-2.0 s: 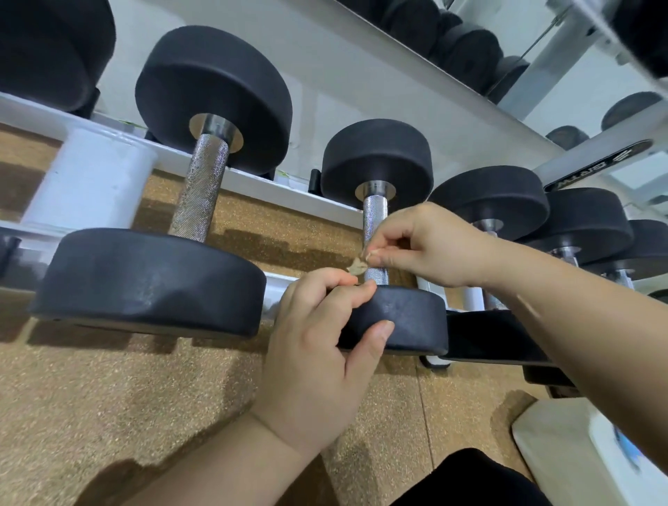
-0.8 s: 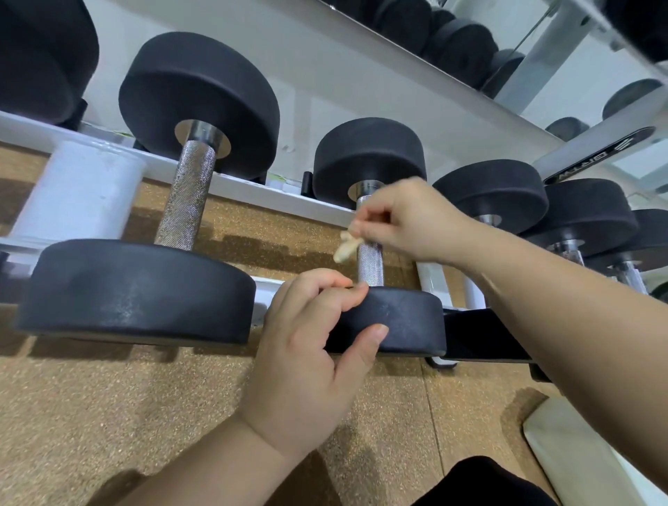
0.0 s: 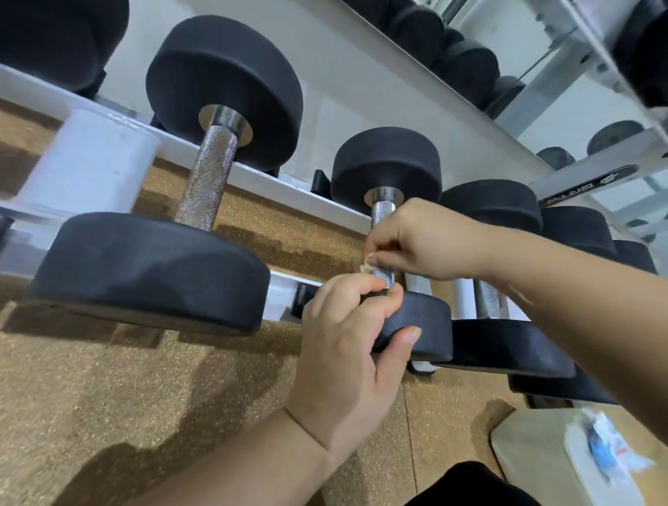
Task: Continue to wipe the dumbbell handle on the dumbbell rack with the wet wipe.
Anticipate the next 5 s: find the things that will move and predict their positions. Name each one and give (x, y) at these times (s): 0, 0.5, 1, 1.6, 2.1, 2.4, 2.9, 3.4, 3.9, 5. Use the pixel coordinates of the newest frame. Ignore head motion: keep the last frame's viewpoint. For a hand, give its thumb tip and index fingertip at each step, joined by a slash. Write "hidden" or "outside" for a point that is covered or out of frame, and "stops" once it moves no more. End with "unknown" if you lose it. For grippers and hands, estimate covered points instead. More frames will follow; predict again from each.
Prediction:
crumpled beige wet wipe: (367, 268) (366, 253) (371, 257) (384, 234) (376, 226) (369, 247) (384, 235) (382, 253) (380, 276) (383, 280)
left hand: (407, 324)/(394, 290) (388, 319)/(380, 287) (392, 273)/(381, 304) (452, 292)/(403, 276) (432, 289)/(391, 276) (430, 289)/(392, 274) (437, 291)/(394, 276) stops
right hand: (371, 261)/(370, 266) (371, 236)/(370, 238) (379, 243)/(381, 244) (391, 226)/(394, 228) (388, 218)/(384, 218) (380, 247)/(373, 246) (389, 238)/(389, 231) (378, 251)/(386, 253) (378, 283)/(389, 280) (380, 294)/(389, 290)

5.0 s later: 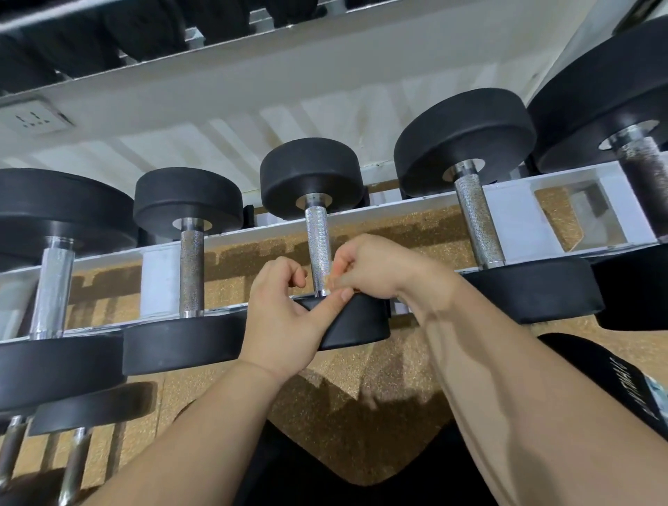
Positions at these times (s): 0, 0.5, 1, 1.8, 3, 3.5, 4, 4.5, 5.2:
crumpled beige wet wipe: (329, 282) (329, 269) (317, 256) (311, 258) (252, 244) (189, 252) (188, 272) (170, 244) (174, 252)
left hand: (346, 290)/(303, 291) (345, 289)/(302, 290) (346, 289)/(300, 290) (347, 290)/(296, 292) (212, 308)/(181, 324) (170, 287)/(140, 317) (163, 293)/(144, 317) (118, 293)/(127, 317) (117, 295)/(118, 319)
right hand: (332, 294)/(336, 289) (324, 270)/(334, 269) (316, 251)/(324, 253) (314, 260)/(315, 264) (248, 238)/(253, 244) (189, 252)/(188, 250) (188, 268)/(185, 265) (169, 239)/(169, 241) (178, 243)/(174, 248)

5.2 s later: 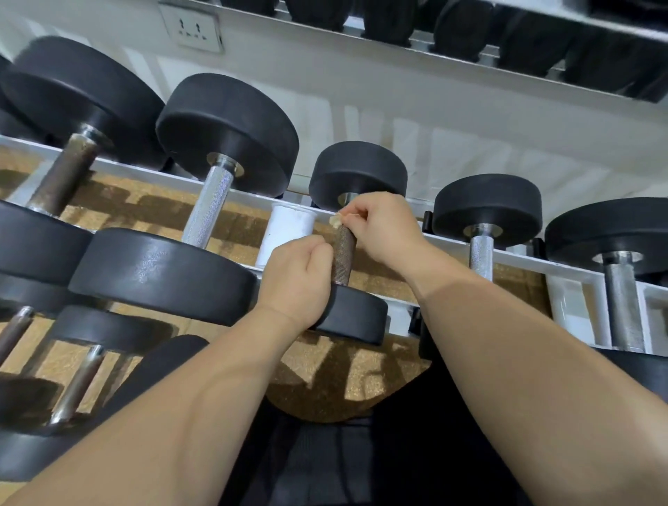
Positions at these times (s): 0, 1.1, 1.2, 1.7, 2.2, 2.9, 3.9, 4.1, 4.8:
crumpled beige wet wipe: (336, 221) (334, 243) (335, 257) (336, 260) (337, 262) (333, 225) (336, 227) (332, 250) (333, 232)
left hand: (319, 246)/(315, 269) (315, 247)/(310, 269) (316, 246)/(312, 270) (317, 247)/(313, 271) (315, 244)/(309, 268) (319, 295)/(313, 281) (344, 314)/(328, 280) (340, 315)/(326, 278) (331, 311)/(319, 277)
right hand: (345, 215)/(337, 218) (342, 236)/(333, 242) (341, 263)/(333, 265) (341, 267)/(333, 270) (341, 260)/(333, 262) (335, 218)/(331, 219) (337, 226)/(340, 233) (331, 245)/(334, 257) (336, 231)/(333, 231)

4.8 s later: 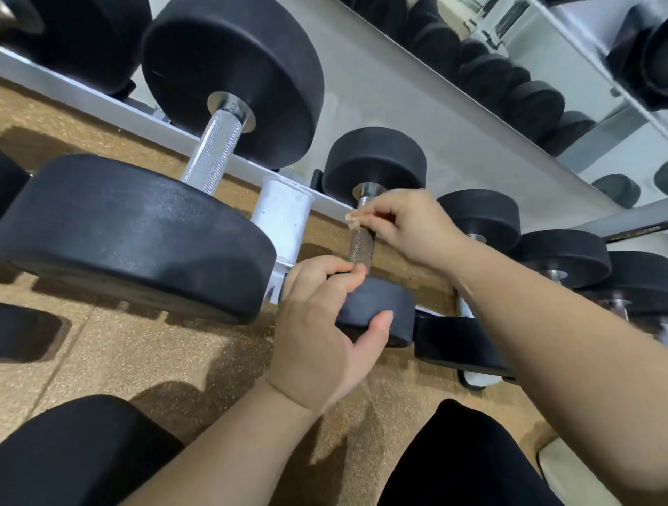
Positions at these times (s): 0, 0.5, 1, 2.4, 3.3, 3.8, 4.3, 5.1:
crumpled beige wet wipe: (353, 221) (368, 211) (376, 203) (363, 255) (368, 220) (363, 219) (355, 243) (356, 209)
left hand: (381, 308)/(360, 269) (387, 260)/(376, 266) (382, 264)/(367, 270) (367, 268)/(347, 268) (374, 266)/(354, 269) (374, 266)/(355, 269) (376, 263)/(364, 270) (392, 271)/(366, 278)
right hand: (358, 221)/(351, 220) (374, 213)/(373, 216) (376, 205)/(383, 211) (364, 258)/(369, 262) (370, 219)/(371, 232) (368, 221)/(375, 228) (359, 244)/(367, 245) (369, 198)/(360, 207)

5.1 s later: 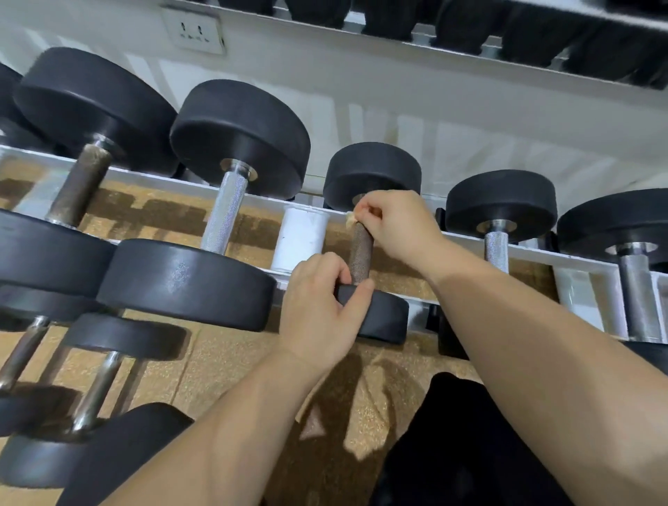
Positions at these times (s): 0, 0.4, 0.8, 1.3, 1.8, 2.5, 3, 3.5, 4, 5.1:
crumpled beige wet wipe: (352, 221) (355, 220) (354, 232) (352, 221) (357, 224) (363, 259) (401, 224) hidden (58, 11) (223, 185)
left hand: (366, 278)/(343, 287) (369, 291)/(351, 297) (380, 294)/(361, 298) (363, 293)/(346, 293) (360, 290)/(340, 293) (358, 288)/(335, 292) (389, 214)/(399, 221) unknown
right hand: (361, 210)/(357, 218) (358, 213)/(354, 217) (357, 224)/(355, 230) (359, 214)/(352, 216) (370, 221)/(362, 222) (369, 262)/(366, 263) (396, 242)/(403, 227) unknown

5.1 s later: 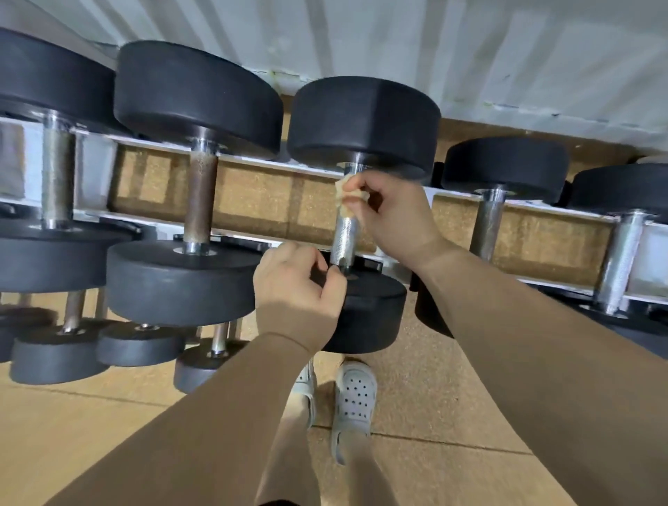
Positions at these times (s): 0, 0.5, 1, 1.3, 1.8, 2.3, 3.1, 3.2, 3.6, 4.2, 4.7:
crumpled beige wet wipe: (348, 194) (340, 193) (341, 196) (338, 246) (343, 229) (337, 248) (336, 208) (332, 244) (333, 214) (325, 237) (331, 197)
left hand: (329, 265)/(318, 277) (327, 266)/(319, 278) (327, 267)/(319, 277) (328, 265)/(318, 278) (329, 267)/(317, 276) (329, 266)/(318, 274) (329, 266)/(318, 274) (329, 266)/(319, 273) (312, 269)/(311, 283) (315, 294)/(312, 276) (302, 306)/(308, 274)
right hand: (351, 200)/(346, 191) (344, 195)/(327, 192) (346, 196)/(334, 194) (339, 249)/(334, 241) (347, 229)/(339, 218) (339, 248)/(332, 243) (340, 210)/(333, 201) (337, 247)/(328, 238) (330, 216)/(322, 208) (324, 227)/(324, 229) (333, 185)/(332, 184)

